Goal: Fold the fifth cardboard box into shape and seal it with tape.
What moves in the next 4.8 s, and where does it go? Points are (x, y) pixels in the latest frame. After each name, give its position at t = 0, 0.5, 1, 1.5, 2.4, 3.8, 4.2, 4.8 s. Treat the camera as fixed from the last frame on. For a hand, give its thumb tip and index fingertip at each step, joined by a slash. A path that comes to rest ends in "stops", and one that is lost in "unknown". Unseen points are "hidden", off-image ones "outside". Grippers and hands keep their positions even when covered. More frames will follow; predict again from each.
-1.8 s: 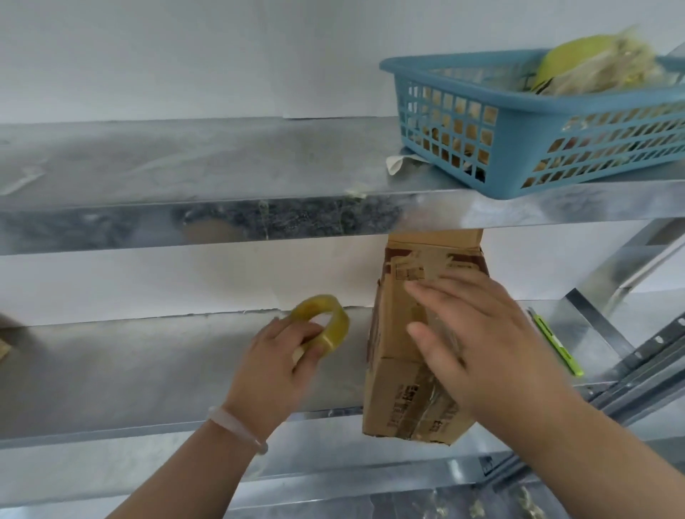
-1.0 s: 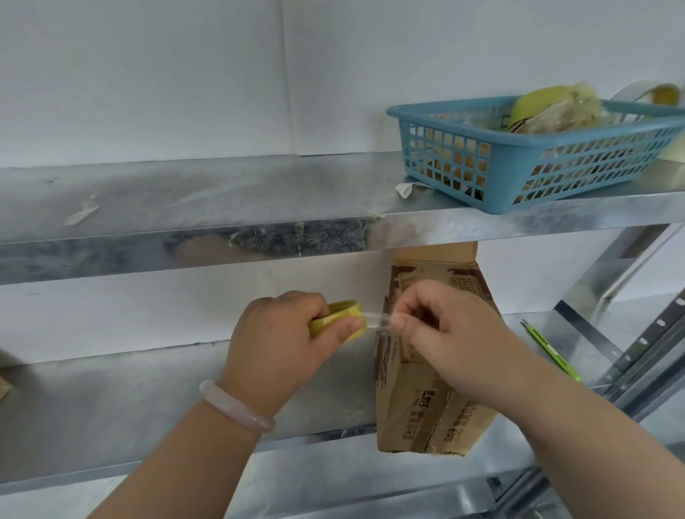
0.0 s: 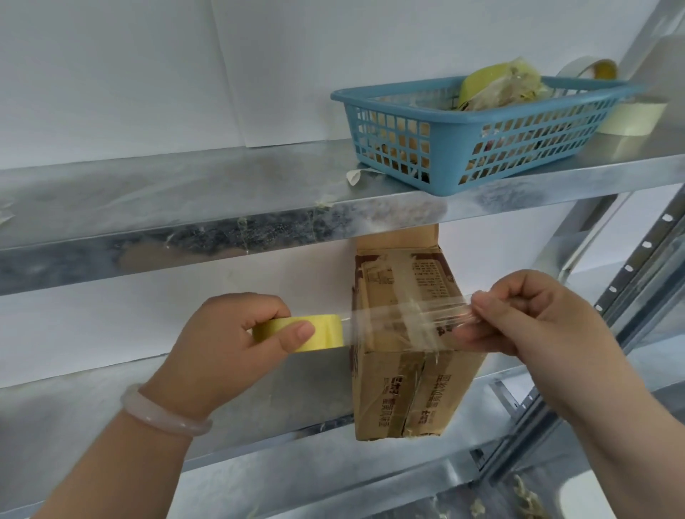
yellow-cored roll of clear tape: (300, 333) (316, 343) (332, 348) (337, 347) (316, 347) hidden hidden (336, 383)
green utility knife: (514, 321) (514, 321) (514, 321) (514, 321) (514, 321) (513, 318) (508, 328) (420, 400)
left hand: (307, 322)/(284, 343) (353, 342)/(300, 350) (364, 346)/(320, 355) (366, 342)/(325, 355) (341, 351)/(337, 328) unknown
right hand: (474, 296)/(479, 305) (509, 340)/(505, 345) (477, 347)/(477, 346) (480, 334)/(463, 307) (376, 350)/(362, 316) (526, 334)/(526, 321) (526, 345)/(520, 325) (414, 443)/(396, 375)

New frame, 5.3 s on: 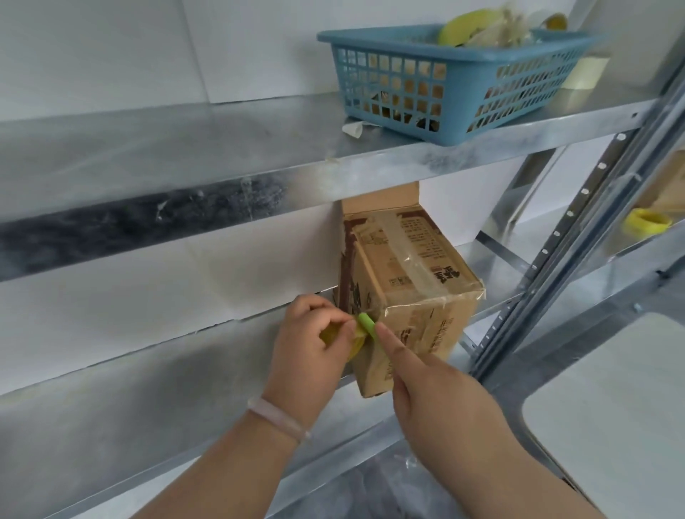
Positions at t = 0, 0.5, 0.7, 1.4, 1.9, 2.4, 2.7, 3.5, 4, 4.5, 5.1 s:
brown printed cardboard box: (405, 285) (405, 285) (405, 285) (405, 285) (405, 285) (405, 285) (439, 269) (419, 278) (413, 280) (431, 275) (416, 271)
yellow-cored roll of clear tape: (340, 337) (335, 337) (335, 335) (293, 311) (278, 350) (293, 352) stops
green utility knife: (375, 333) (384, 353) (380, 350) (381, 341) (488, 271) (496, 294) stops
left hand: (351, 323)/(353, 325) (346, 323)/(347, 323) (347, 324)/(348, 322) (303, 308)/(303, 306) (304, 366)/(304, 370) (305, 328)/(311, 307) (443, 279)/(402, 252) (420, 284)/(389, 251) (429, 299)/(398, 257) (364, 332)/(381, 315) (364, 341)/(371, 338)
right hand: (388, 369)/(375, 306) (382, 379)/(380, 360) (390, 370)/(368, 350) (394, 377)/(372, 329) (491, 298)/(483, 280) (465, 276)/(459, 257) (496, 273)/(476, 235) (446, 280)/(445, 252) (486, 271)/(440, 278) (521, 307)/(507, 297) (457, 303)/(460, 260)

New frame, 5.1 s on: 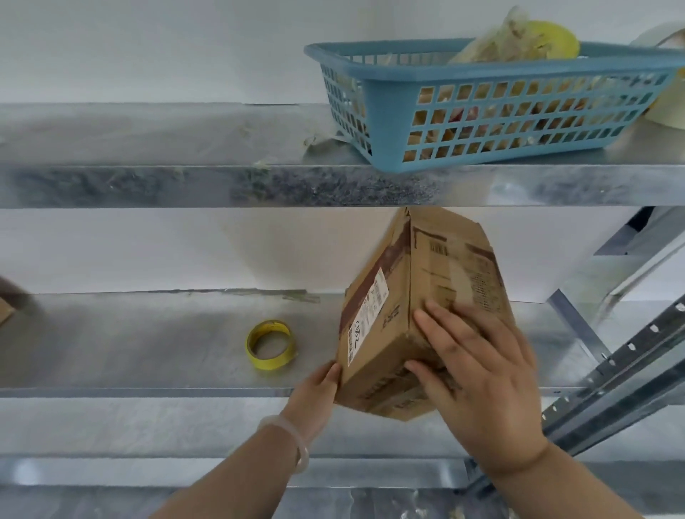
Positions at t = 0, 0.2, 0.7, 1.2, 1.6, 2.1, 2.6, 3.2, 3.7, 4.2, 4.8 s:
brown printed cardboard box: (420, 310) (403, 315) (374, 311) stops
yellow-cored roll of clear tape: (271, 345) (271, 345) (267, 342) (255, 328) (254, 289) (263, 345) (251, 365) (233, 384) (234, 394) (267, 374) (284, 363)
left hand: (336, 361)/(349, 361) (333, 378)/(345, 385) (276, 363)/(283, 341) (259, 345)/(260, 338) (263, 316)/(271, 301) (281, 345)/(279, 339) (289, 368)/(258, 368) (251, 394)/(223, 388) (260, 384)/(211, 402) (311, 377)/(258, 382) (320, 363)/(278, 370)
right hand: (411, 357)/(424, 310) (381, 379)/(376, 340) (344, 377)/(342, 338) (329, 351)/(336, 300) (291, 298)/(285, 289) (311, 324)/(311, 328) (309, 339)/(309, 312) (354, 338)/(353, 356) (454, 355)/(452, 367) (468, 348)/(469, 355) (441, 358)/(437, 366)

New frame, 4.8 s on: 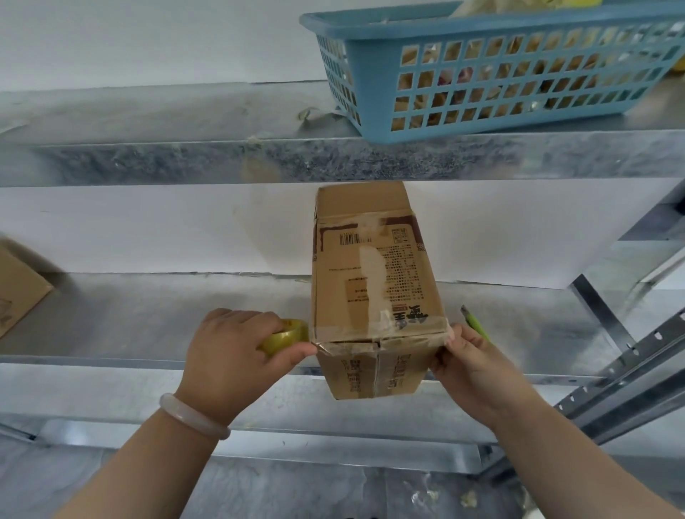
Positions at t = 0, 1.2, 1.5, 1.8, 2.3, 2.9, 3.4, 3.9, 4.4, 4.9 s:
yellow-cored roll of clear tape: (281, 337) (290, 336) (288, 336) (291, 334) (291, 331) (295, 330) (278, 325) (277, 332) (294, 341) (289, 356)
left hand: (315, 338)/(279, 344) (318, 334)/(288, 345) (317, 335)/(287, 346) (316, 333)/(288, 343) (318, 327)/(287, 339) (321, 331)/(291, 340) (298, 327)/(307, 311) (294, 366)/(312, 315) (317, 332)/(323, 336) (306, 346)/(315, 327)
right hand: (437, 337)/(436, 345) (452, 317)/(429, 312) (392, 329)/(376, 288) (382, 328)/(366, 303) (370, 321)/(360, 301) (358, 318)/(365, 301) (329, 334)/(338, 296) (337, 335)/(344, 300) (347, 333)/(349, 292) (486, 349)/(494, 337)

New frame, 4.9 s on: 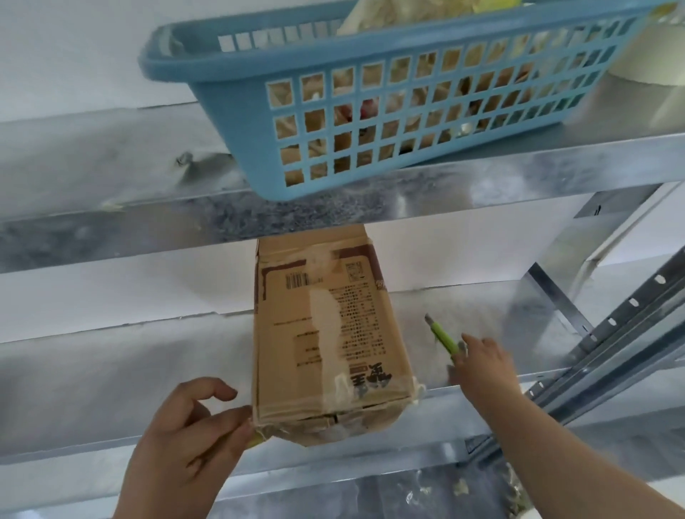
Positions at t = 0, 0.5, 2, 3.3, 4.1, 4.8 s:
brown printed cardboard box: (326, 337) (326, 337) (326, 337) (325, 341) (329, 355) (324, 364)
yellow-cored roll of clear tape: (230, 441) (217, 453) (204, 400) (209, 382) stops
green utility knife: (444, 338) (484, 359) (298, 484) (469, 367) stops
left hand: (248, 427)/(257, 402) (237, 453)/(247, 427) (228, 384)/(222, 382) (319, 377)/(262, 319) (305, 422)/(280, 339) (265, 405)/(276, 347)
right hand: (454, 358)/(461, 343) (496, 400)/(471, 395) outside/(280, 488) (353, 367)/(362, 321) (395, 392)/(406, 316) (390, 428)/(427, 340)

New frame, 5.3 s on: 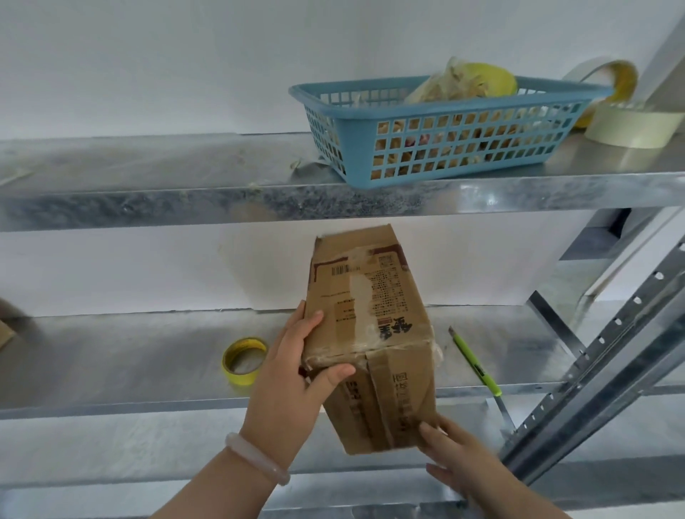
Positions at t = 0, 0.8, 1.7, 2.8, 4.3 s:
brown printed cardboard box: (370, 340) (373, 341) (378, 346) (384, 347) (363, 336)
left hand: (351, 366)/(326, 309) (299, 303)/(301, 275) (324, 304)/(300, 277) (326, 315)/(311, 278) (264, 321)/(274, 321)
right hand: (413, 428)/(428, 414) (446, 318)/(438, 301) (423, 307)/(435, 282) (428, 310)/(448, 279) (469, 322)/(455, 327)

